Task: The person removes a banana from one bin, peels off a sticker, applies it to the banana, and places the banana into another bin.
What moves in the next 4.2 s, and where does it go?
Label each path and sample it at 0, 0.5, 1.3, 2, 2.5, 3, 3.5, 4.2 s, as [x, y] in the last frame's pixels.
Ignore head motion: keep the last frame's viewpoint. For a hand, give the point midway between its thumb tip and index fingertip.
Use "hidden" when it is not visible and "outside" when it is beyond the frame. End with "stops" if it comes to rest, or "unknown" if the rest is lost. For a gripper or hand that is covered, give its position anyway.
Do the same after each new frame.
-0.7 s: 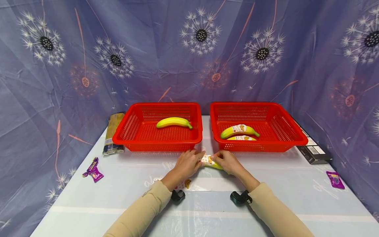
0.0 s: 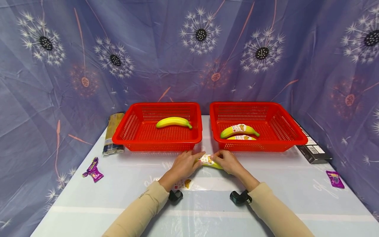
yellow banana with sticker: [208, 161] [208, 160] [209, 161] [209, 161] [210, 159] [237, 128] [249, 122] [241, 130]
left hand: [204, 160] [195, 162] [192, 164] [192, 164] [194, 163] [218, 137] [232, 126] [232, 131]
right hand: [214, 159] [213, 159] [229, 156] [263, 144] stops

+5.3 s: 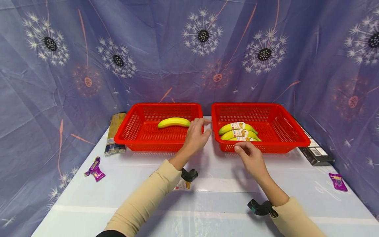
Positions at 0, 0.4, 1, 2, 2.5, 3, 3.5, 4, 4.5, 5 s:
yellow banana with green tip: [175, 122] [175, 122] [175, 122] [177, 119] [178, 121] [178, 124] [177, 108] [176, 112] [180, 155] [195, 163]
left hand: [210, 126] [179, 118] [168, 115] [166, 113] [167, 121] [166, 123] [164, 112] [163, 123] [166, 164] [182, 166]
right hand: [236, 147] [206, 143] [196, 129] [195, 139] [195, 141] [196, 141] [196, 137] [195, 133] stops

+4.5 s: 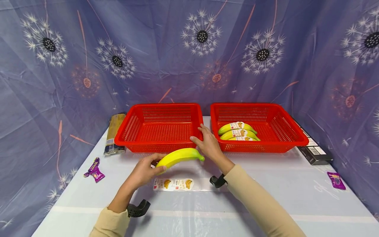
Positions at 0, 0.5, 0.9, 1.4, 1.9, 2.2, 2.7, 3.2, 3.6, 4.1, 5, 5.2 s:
yellow banana with green tip: [180, 155] [195, 163] [204, 161] stops
left hand: [166, 164] [182, 166] [193, 164] [191, 163] [181, 173] [175, 182] [172, 187] stops

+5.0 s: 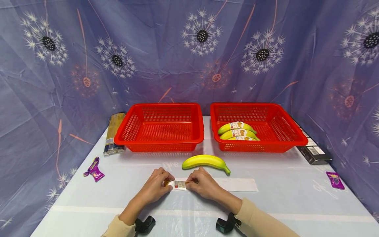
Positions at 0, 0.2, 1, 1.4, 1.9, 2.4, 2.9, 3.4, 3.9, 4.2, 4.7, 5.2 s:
white sticker with banana picture: [182, 185] [185, 183] [201, 172] [205, 164] [205, 159] stops
left hand: [172, 187] [172, 187] [197, 174] [200, 168] [200, 161] stops
right hand: [186, 188] [188, 185] [206, 174] [209, 168] [212, 163] [213, 162] [212, 160] [214, 158] [210, 161] stops

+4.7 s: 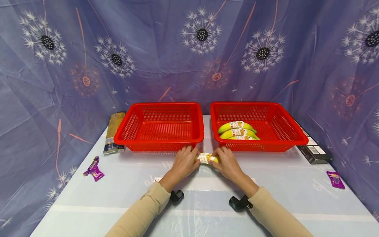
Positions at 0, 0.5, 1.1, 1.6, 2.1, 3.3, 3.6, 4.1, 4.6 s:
left hand: [199, 159] [198, 159] [201, 159] [198, 159] [203, 159] [198, 160] [197, 161] [194, 162] [189, 166]

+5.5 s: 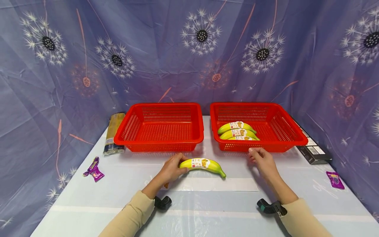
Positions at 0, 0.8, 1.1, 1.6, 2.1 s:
yellow banana with green tip: [203, 163] [210, 153] [230, 135] [247, 125] [244, 130]
white sticker with banana picture: [200, 163] [207, 153] [225, 134] [244, 124] [241, 128]
left hand: [188, 167] [195, 159] [212, 141] [231, 128] [233, 132]
right hand: [250, 152] [263, 146] stops

